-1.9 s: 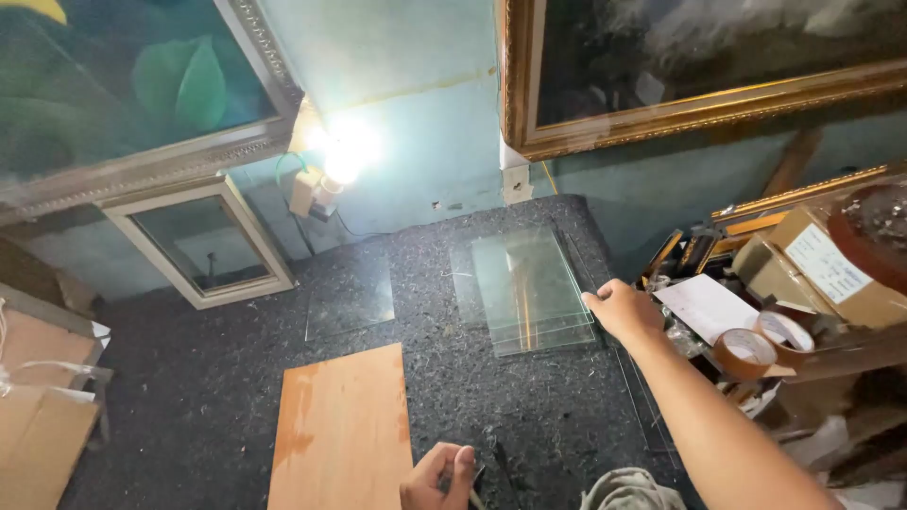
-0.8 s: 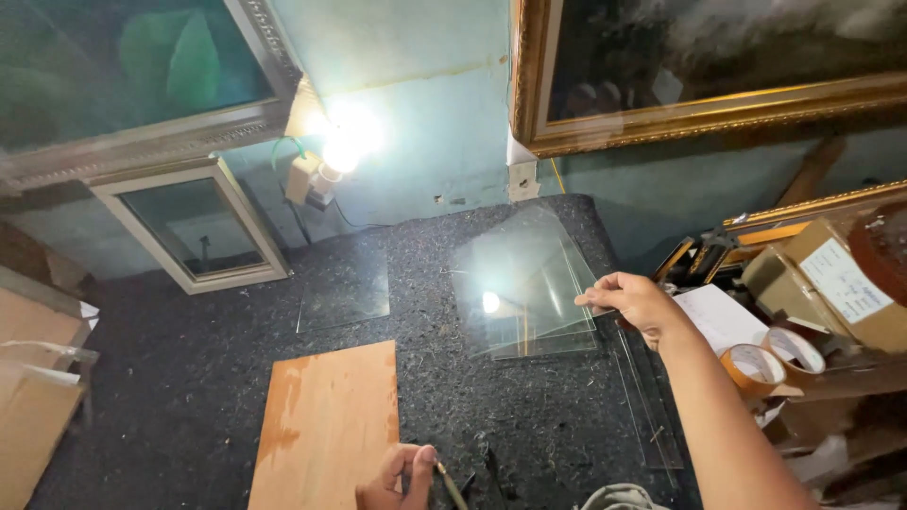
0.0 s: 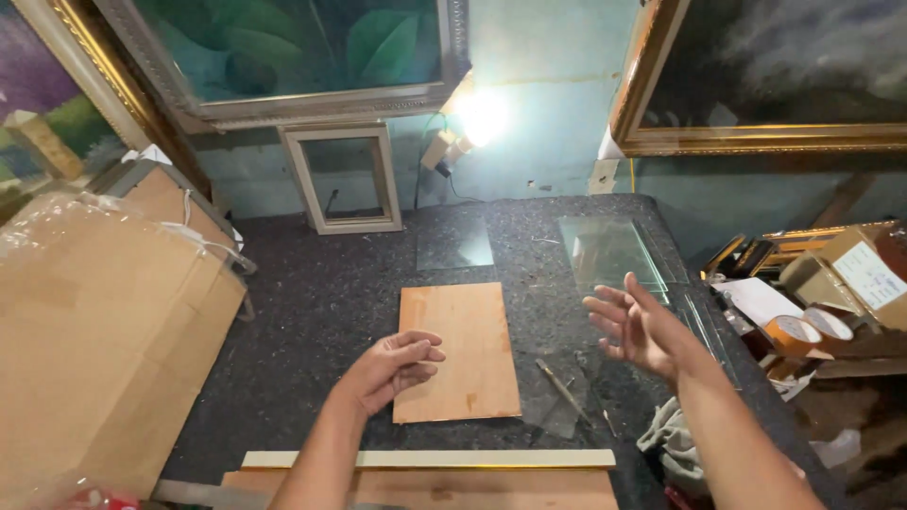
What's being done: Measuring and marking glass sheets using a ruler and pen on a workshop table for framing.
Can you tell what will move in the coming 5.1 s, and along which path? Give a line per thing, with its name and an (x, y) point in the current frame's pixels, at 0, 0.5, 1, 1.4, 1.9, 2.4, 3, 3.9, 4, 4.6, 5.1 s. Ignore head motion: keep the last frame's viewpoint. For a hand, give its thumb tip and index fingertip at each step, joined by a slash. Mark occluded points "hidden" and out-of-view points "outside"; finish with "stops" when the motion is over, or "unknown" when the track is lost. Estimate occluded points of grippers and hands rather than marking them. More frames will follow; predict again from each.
clear glass sheet: (517, 361) (450, 343) (449, 352) stops
long steel ruler: hidden (198, 494) (198, 494) (198, 494) outside (521, 482) (598, 374) (605, 368) (606, 369) (610, 371) (624, 370)
left hand: (430, 348)/(435, 339) (404, 369)/(405, 370) (372, 378)/(366, 380) (401, 407)/(399, 442) (451, 479)/(442, 488) (461, 451)/(437, 461) (393, 398)/(370, 387) (400, 392)/(381, 406) stops
right hand: (628, 272)/(600, 292) (508, 368)/(510, 346) (512, 362)/(521, 354) (527, 451)/(526, 437) outside (518, 477)/(532, 487) (629, 358)/(657, 380) (643, 352)/(675, 366) (643, 352)/(672, 363) (626, 340)/(637, 344) (564, 413)/(569, 411)

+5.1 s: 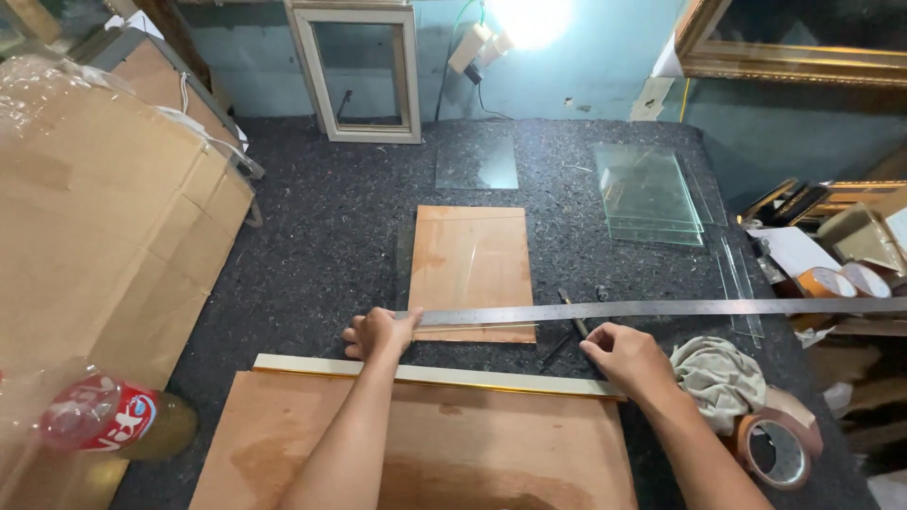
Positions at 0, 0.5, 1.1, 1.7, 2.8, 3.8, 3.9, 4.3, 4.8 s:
clear glass sheet: (462, 272) (451, 272) (443, 271) (447, 271) (446, 254) (493, 244) (488, 250) (470, 258) (459, 264)
long steel ruler: (652, 307) (635, 305) (635, 305) (643, 304) (622, 332) (622, 332) (622, 332) (622, 332) (634, 335)
brass-handled glass cutter: (578, 323) (567, 325) (571, 366) (536, 421) stops
left hand: (421, 311)/(394, 320) (396, 306)/(371, 313) (396, 304)/(371, 316) (422, 305)/(393, 285) (390, 253)/(394, 242) (385, 247)/(410, 277) (420, 282)/(416, 277) (407, 292)/(395, 286) (395, 313)/(391, 316)
right hand: (584, 345)/(588, 343) (574, 343)/(582, 329) (603, 399)/(597, 394) (569, 321)/(555, 295) (508, 259)/(498, 262) (518, 264)/(511, 270) (509, 270)/(505, 279) (508, 294)/(494, 312) (554, 358)/(550, 338)

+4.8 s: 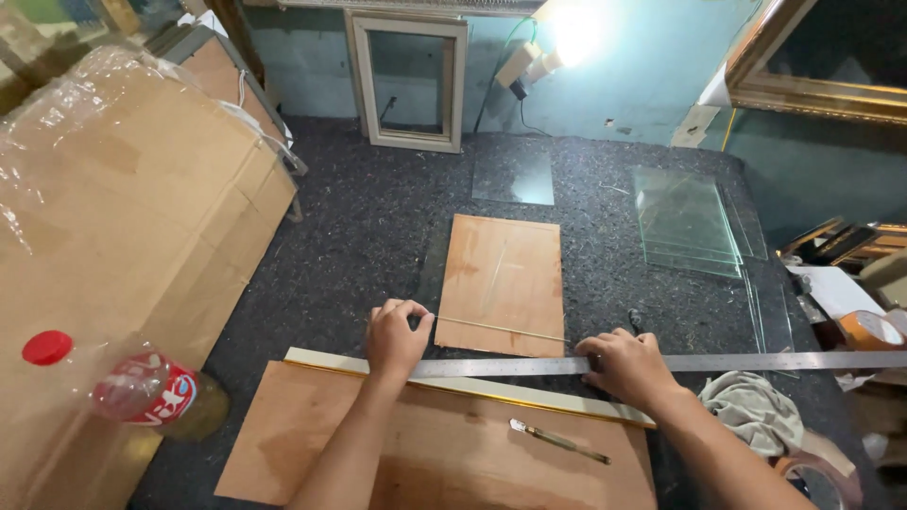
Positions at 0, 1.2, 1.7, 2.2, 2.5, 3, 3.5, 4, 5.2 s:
long steel ruler: (669, 363) (682, 344) (688, 345) (683, 345) (670, 338) (669, 332) stops
thin black pen: (615, 340) (615, 340) (587, 362) (608, 323) (602, 325) (607, 314) (592, 296) (589, 298) (586, 302)
left hand: (429, 318)/(425, 321) (427, 301)/(415, 305) stops
right hand: (584, 378)/(581, 358) (599, 342)/(596, 324) (606, 361)/(607, 356) (600, 327)/(584, 313) (594, 342)/(580, 318) (591, 319)/(580, 294) (572, 294)/(565, 296) (572, 296)/(566, 301) (569, 299)/(564, 304)

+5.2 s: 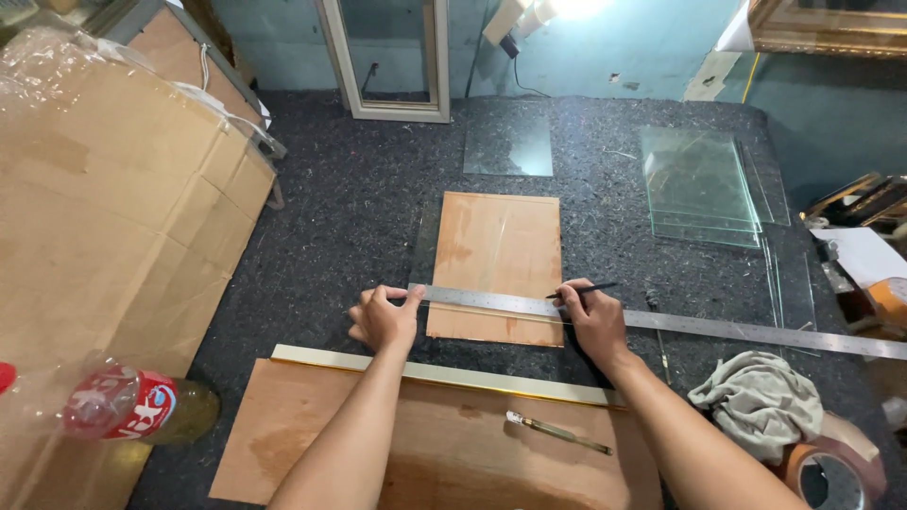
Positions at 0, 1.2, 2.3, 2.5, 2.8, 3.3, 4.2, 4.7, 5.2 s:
long steel ruler: (669, 323) (697, 328) (658, 224) (651, 223) (640, 207) (639, 209) (653, 219) (646, 217) (645, 217)
thin black pen: (582, 290) (689, 314) (670, 222) (665, 216) (663, 207) (672, 207) (616, 172) (577, 192) (574, 192)
left hand: (421, 289)/(403, 300) (420, 291)/(405, 295) (423, 212)/(414, 216) (423, 208)/(422, 209) (441, 207)/(412, 202) (426, 204)/(420, 215) (433, 203)/(421, 208) stops
right hand: (564, 287)/(560, 292) (678, 339)/(664, 312) (659, 238)/(644, 220) (663, 234)/(639, 215) (654, 228)/(635, 211) (665, 231)/(642, 212) (609, 156)/(585, 174) (562, 184)/(557, 193) (557, 184)/(555, 195)

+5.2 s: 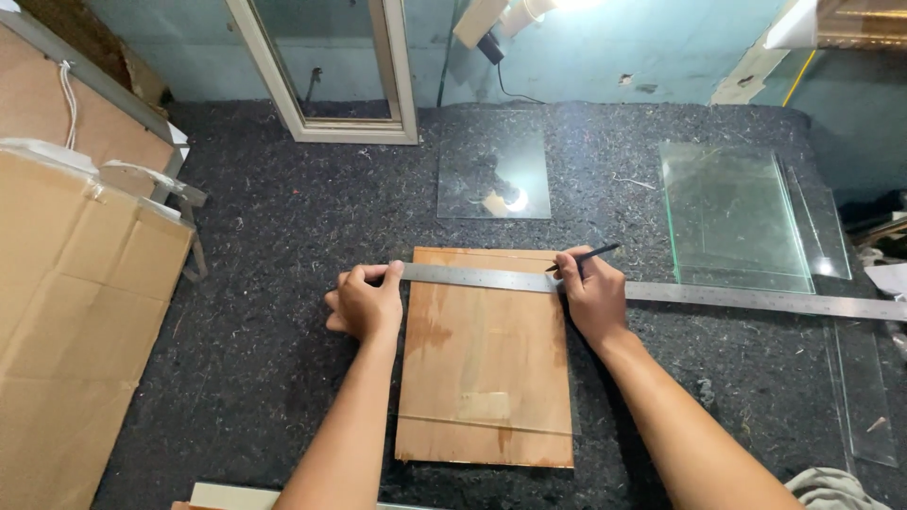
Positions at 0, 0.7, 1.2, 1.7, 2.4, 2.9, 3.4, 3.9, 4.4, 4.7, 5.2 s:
long steel ruler: (677, 293) (679, 294) (716, 304) (771, 389) outside outside outside outside outside outside outside
thin black pen: (582, 258) (583, 259) (637, 296) (647, 347) outside outside outside outside outside outside outside
left hand: (396, 267)/(384, 275) (397, 269)/(384, 276) (394, 268)/(384, 276) (567, 393)/(553, 328) outside outside outside outside outside outside outside
right hand: (561, 253)/(558, 264) (562, 252)/(558, 265) (613, 310)/(618, 283) (615, 346)/(605, 333) outside outside outside outside outside outside outside

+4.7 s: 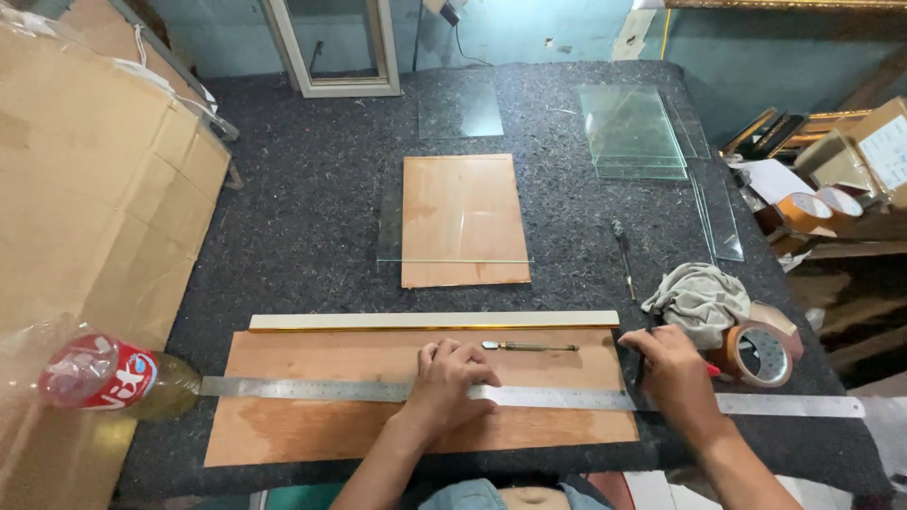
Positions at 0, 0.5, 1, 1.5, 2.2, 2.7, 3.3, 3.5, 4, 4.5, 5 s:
thin black pen: (642, 361) (649, 355) (510, 365) (504, 340) (547, 346) (533, 366) (601, 281) (604, 279) stops
red utility knife: (713, 371) (720, 380) (481, 309) (379, 327) (491, 390) (492, 416) stops
cream and gold moulding strip: (435, 320) (435, 320) (435, 320) (435, 320) (435, 320) (435, 320) (435, 320) (435, 320) (435, 320) (442, 322) (438, 268)
left hand: (496, 411)/(494, 389) (496, 413)/(494, 388) (490, 311)/(517, 335) (389, 319)/(403, 324) (476, 391)/(484, 388) (489, 444)/(487, 402) (469, 344)/(465, 322) (449, 299)/(443, 270) (449, 266)/(429, 241) (456, 267)/(426, 239) (383, 236)/(368, 221)
right hand: (648, 362)/(624, 342) (656, 367)/(628, 341) (490, 376)/(481, 362) (490, 339)/(481, 335) (535, 346)/(524, 345) (524, 371)/(511, 370) (609, 294)/(593, 290) (615, 276)/(591, 267) (535, 263)/(533, 233) (523, 328)/(519, 295) (537, 303)/(542, 281)

